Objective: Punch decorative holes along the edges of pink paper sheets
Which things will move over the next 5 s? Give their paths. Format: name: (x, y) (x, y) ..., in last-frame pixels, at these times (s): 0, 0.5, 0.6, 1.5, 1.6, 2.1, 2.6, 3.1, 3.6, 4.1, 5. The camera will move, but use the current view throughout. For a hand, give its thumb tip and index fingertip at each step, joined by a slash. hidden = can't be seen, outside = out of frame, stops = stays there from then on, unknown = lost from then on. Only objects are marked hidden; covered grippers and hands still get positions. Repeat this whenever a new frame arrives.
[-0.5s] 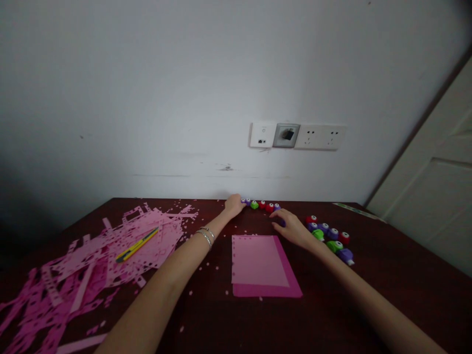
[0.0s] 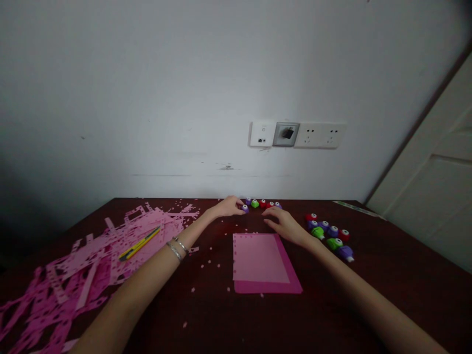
light pink paper sheet: (259, 258) (259, 258) (259, 258) (259, 257) (259, 258) (259, 257) (258, 257) (249, 259) (248, 255) (246, 251) (246, 249)
purple craft punch: (245, 208) (246, 224) (246, 225) stops
left hand: (244, 213)/(244, 214) (247, 229)/(249, 222) (247, 231)/(250, 220) (239, 239)/(235, 235) (237, 240)/(234, 236) (237, 242)/(233, 237) (238, 236)/(235, 236) (230, 235)/(229, 237) (229, 234)/(228, 236) (228, 229)/(227, 231) (251, 226)/(240, 229)
right hand: (266, 220)/(261, 217) (250, 227)/(247, 223) (250, 228)/(247, 225) (263, 235)/(258, 233) (265, 238)/(258, 236) (264, 239)/(260, 237) (264, 240)/(262, 236) (261, 233)/(263, 238) (260, 231)/(259, 235) (259, 228)/(259, 233) (249, 223)/(259, 232)

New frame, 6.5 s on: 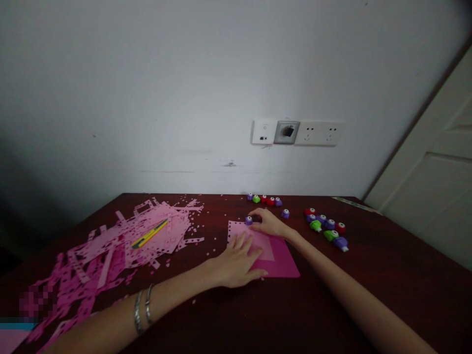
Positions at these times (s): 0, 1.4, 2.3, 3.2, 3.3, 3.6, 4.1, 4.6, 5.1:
light pink paper sheet: (251, 241) (260, 244) stops
purple craft punch: (249, 220) (276, 210) hidden hidden hidden hidden hidden (284, 211) (284, 211)
purple craft punch: (250, 197) (250, 197) (250, 197) (249, 197) (249, 197) (262, 212) (263, 219) stops
left hand: (266, 275)/(263, 250) (277, 281)/(274, 253) (251, 207)/(250, 204) (250, 199)/(247, 201) (251, 200)/(248, 202) (261, 215)/(260, 214) (263, 221)/(260, 221) (255, 222)/(253, 218) (245, 238)/(242, 228)
right hand: (252, 225)/(249, 216) (276, 213)/(278, 212) (277, 211)/(277, 209) (268, 214)/(265, 216) (270, 213)/(266, 215) (273, 215)/(269, 217) (275, 220)/(270, 221) (277, 228)/(275, 225) (276, 230)/(276, 228)

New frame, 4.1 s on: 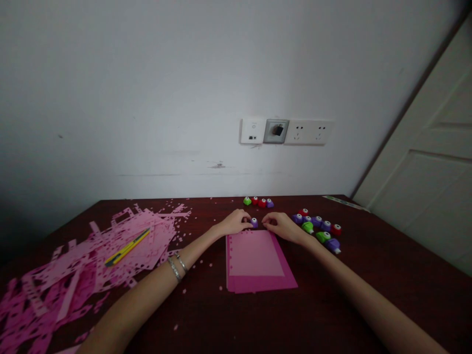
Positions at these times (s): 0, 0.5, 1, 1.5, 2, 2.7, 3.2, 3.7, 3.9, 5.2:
light pink paper sheet: (254, 253) (254, 253) (254, 252) (254, 253) (252, 251) (250, 248) (250, 245) stops
left hand: (254, 226)/(252, 225) (246, 227)/(244, 222) (235, 246)/(233, 235) (235, 239)/(236, 231) (237, 231)/(232, 234) (236, 228)/(232, 230) (236, 226)/(232, 228) (238, 220)/(233, 220) (243, 215)/(237, 218) (250, 226)/(250, 225)
right hand: (267, 224)/(262, 225) (269, 233)/(267, 229) (267, 234)/(268, 232) (264, 231)/(268, 231) (266, 228)/(264, 232) (267, 226)/(263, 230) (265, 222)/(261, 226) (265, 220)/(263, 222) (263, 213)/(265, 220) unknown

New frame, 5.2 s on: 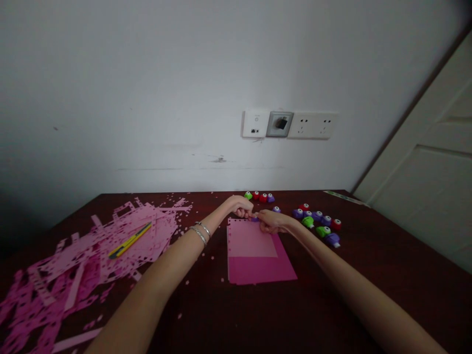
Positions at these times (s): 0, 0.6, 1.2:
left hand: (251, 220)/(250, 219) (255, 213)/(250, 217) (266, 271)/(261, 242)

